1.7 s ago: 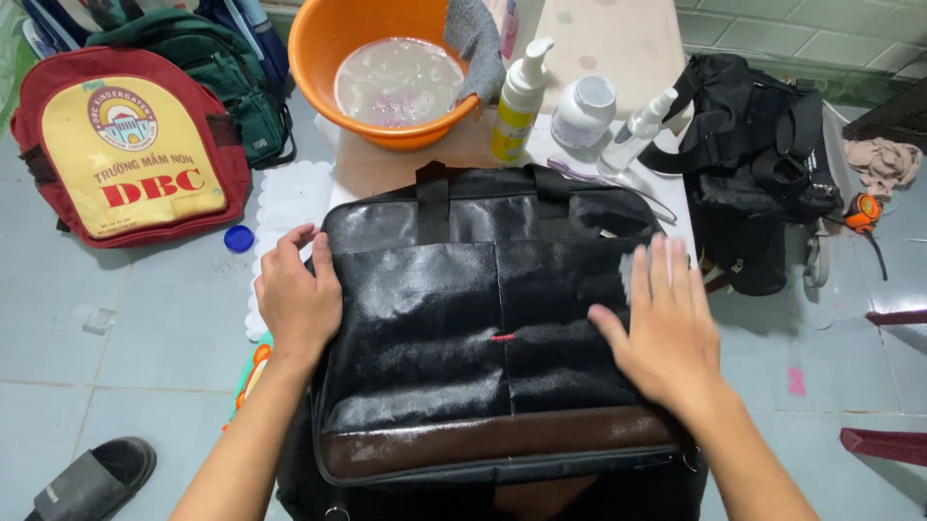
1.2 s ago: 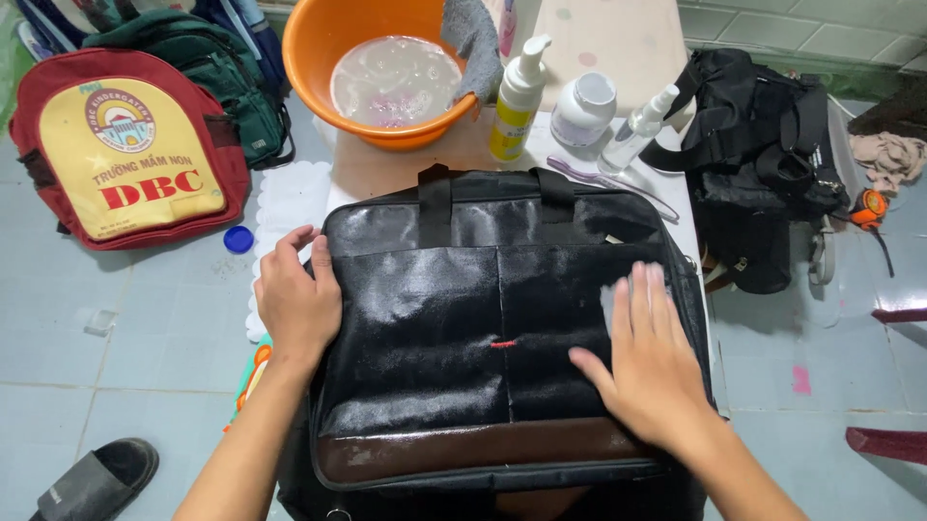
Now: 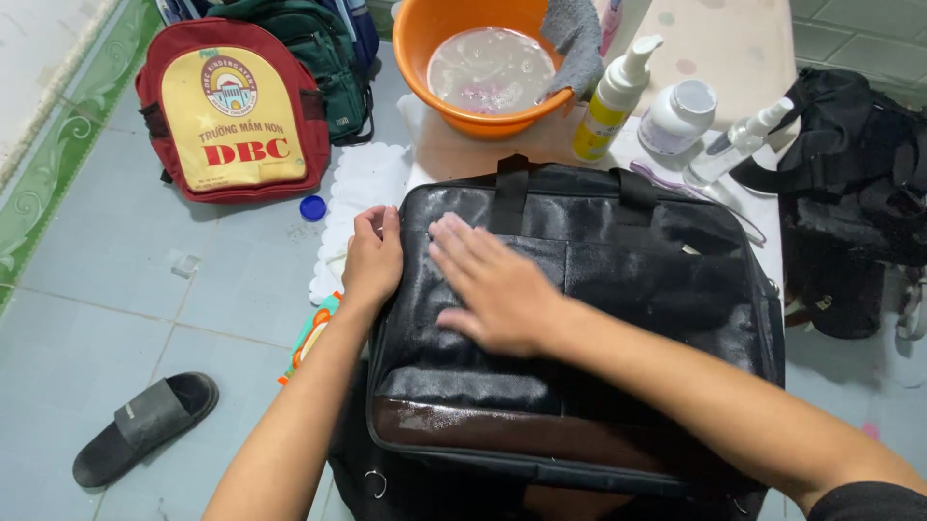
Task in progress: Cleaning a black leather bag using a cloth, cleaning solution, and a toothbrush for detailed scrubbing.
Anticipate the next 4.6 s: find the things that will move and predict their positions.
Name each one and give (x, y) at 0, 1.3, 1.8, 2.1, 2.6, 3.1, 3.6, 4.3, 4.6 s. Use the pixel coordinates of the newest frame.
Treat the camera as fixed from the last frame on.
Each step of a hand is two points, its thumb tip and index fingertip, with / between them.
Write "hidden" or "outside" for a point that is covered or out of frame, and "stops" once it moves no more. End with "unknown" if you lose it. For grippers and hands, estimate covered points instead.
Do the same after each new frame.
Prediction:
small gray cloth: (446, 227) (435, 326) (443, 195) (578, 214) (714, 238) (674, 232) (689, 230) (799, 158) (799, 158)
left hand: (393, 208)/(383, 214) (393, 209)/(378, 206) (382, 211)/(377, 211) (381, 213)/(376, 212) (382, 213)/(373, 211) (381, 214)/(376, 213) (376, 210)/(372, 212) stops
right hand: (436, 324)/(428, 244) (458, 427)/(430, 352) (433, 252)/(425, 203) (572, 248)/(564, 210) (709, 274)/(703, 239) (646, 268)/(656, 226) (678, 243)/(675, 230) (766, 148)/(828, 108) (700, 162)/(769, 91)

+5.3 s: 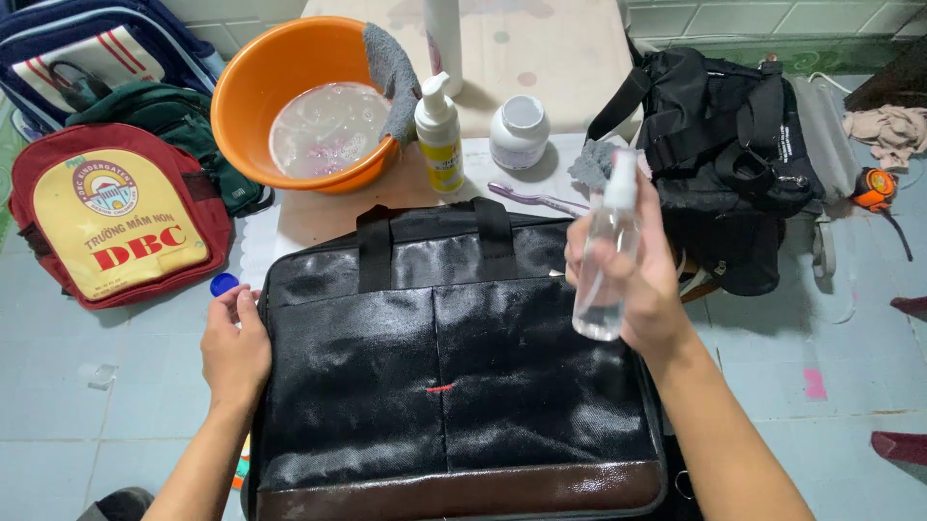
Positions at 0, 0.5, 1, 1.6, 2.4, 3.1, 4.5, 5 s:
clear spray bottle: (608, 253) (639, 198) (583, 156) (551, 162) stops
purple and white toothbrush: (547, 201) (547, 201) (547, 201) (577, 210) (532, 135) (345, 121) (382, 10) (579, 44)
right hand: (593, 248)/(617, 158) (609, 182)/(674, 121) (550, 164)/(576, 128) (587, 222)/(593, 208) (599, 152)/(601, 138) (356, 109)/(379, 87) outside outside

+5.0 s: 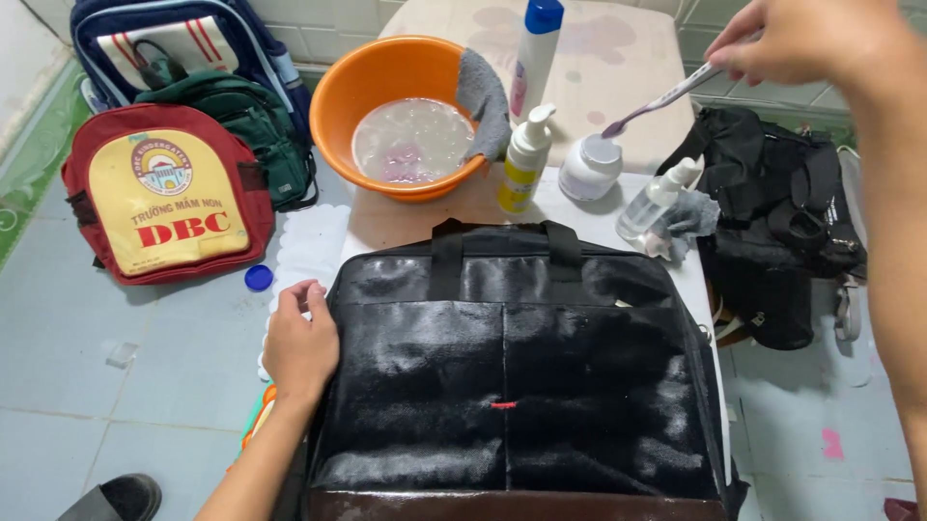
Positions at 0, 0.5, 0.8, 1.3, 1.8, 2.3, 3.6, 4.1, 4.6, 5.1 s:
purple and white toothbrush: (674, 94) (652, 123) (656, 121) (654, 99) (641, 91) (632, 111) (611, 131) (626, 131) (641, 127) (662, 117)
right hand: (720, 58)/(729, 58) (696, 99)/(688, 96) (699, 99)/(698, 84) (698, 74)/(680, 60) (680, 54)/(653, 65) (668, 84)/(646, 84) (619, 121)/(634, 112) (629, 126)/(633, 121) (651, 111)/(657, 116) (693, 92)/(699, 91)

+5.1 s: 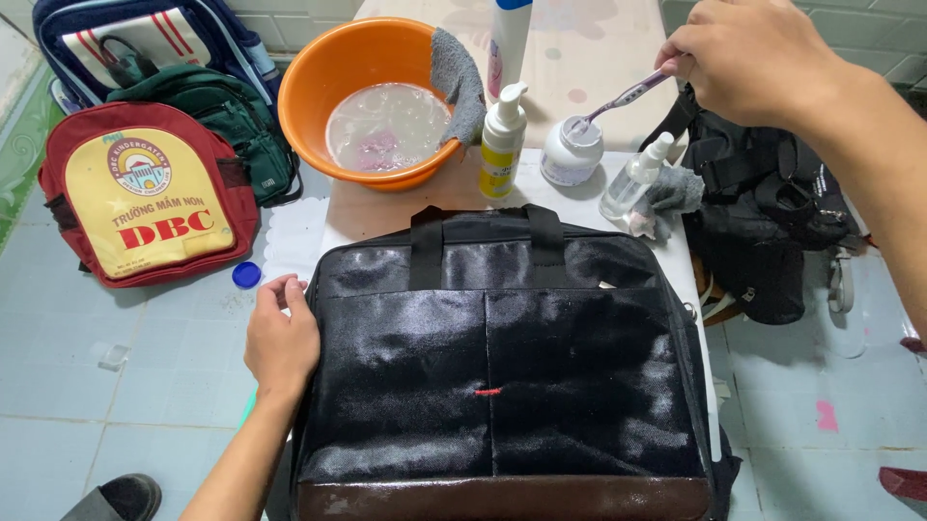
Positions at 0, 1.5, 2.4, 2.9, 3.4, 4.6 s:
purple and white toothbrush: (640, 87) (651, 97) (650, 99) (658, 94) (655, 97) (636, 419)
right hand: (672, 59)/(679, 57) (684, 68)/(691, 65) (678, 74)/(682, 68) (694, 63)/(698, 60) (686, 67)/(681, 68) (678, 505)/(654, 467)

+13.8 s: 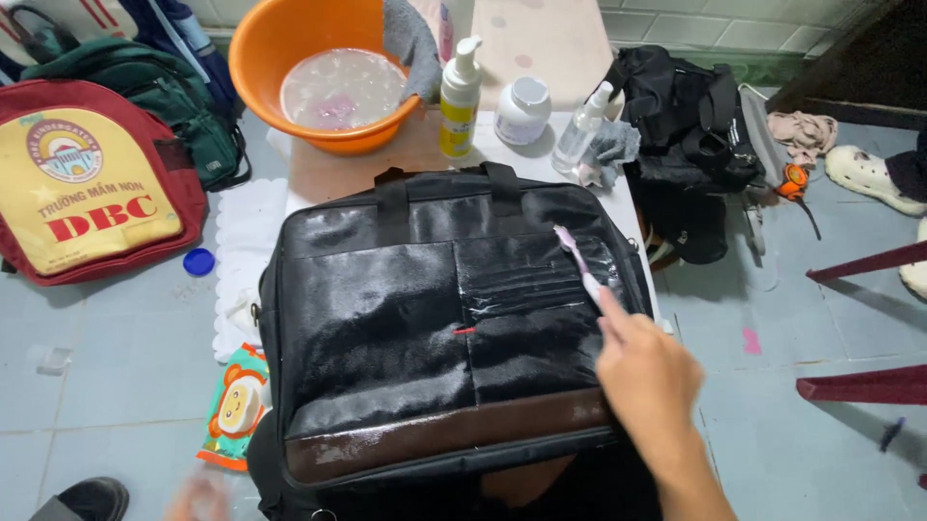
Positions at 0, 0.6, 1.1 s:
purple and white toothbrush: (588, 278) (540, 277) (488, 284)
left hand: (184, 472)/(176, 448) (362, 321)/(355, 302) (367, 315)/(359, 302)
right hand: (613, 332)/(598, 291) (569, 329)/(544, 289) (525, 323)/(505, 296)

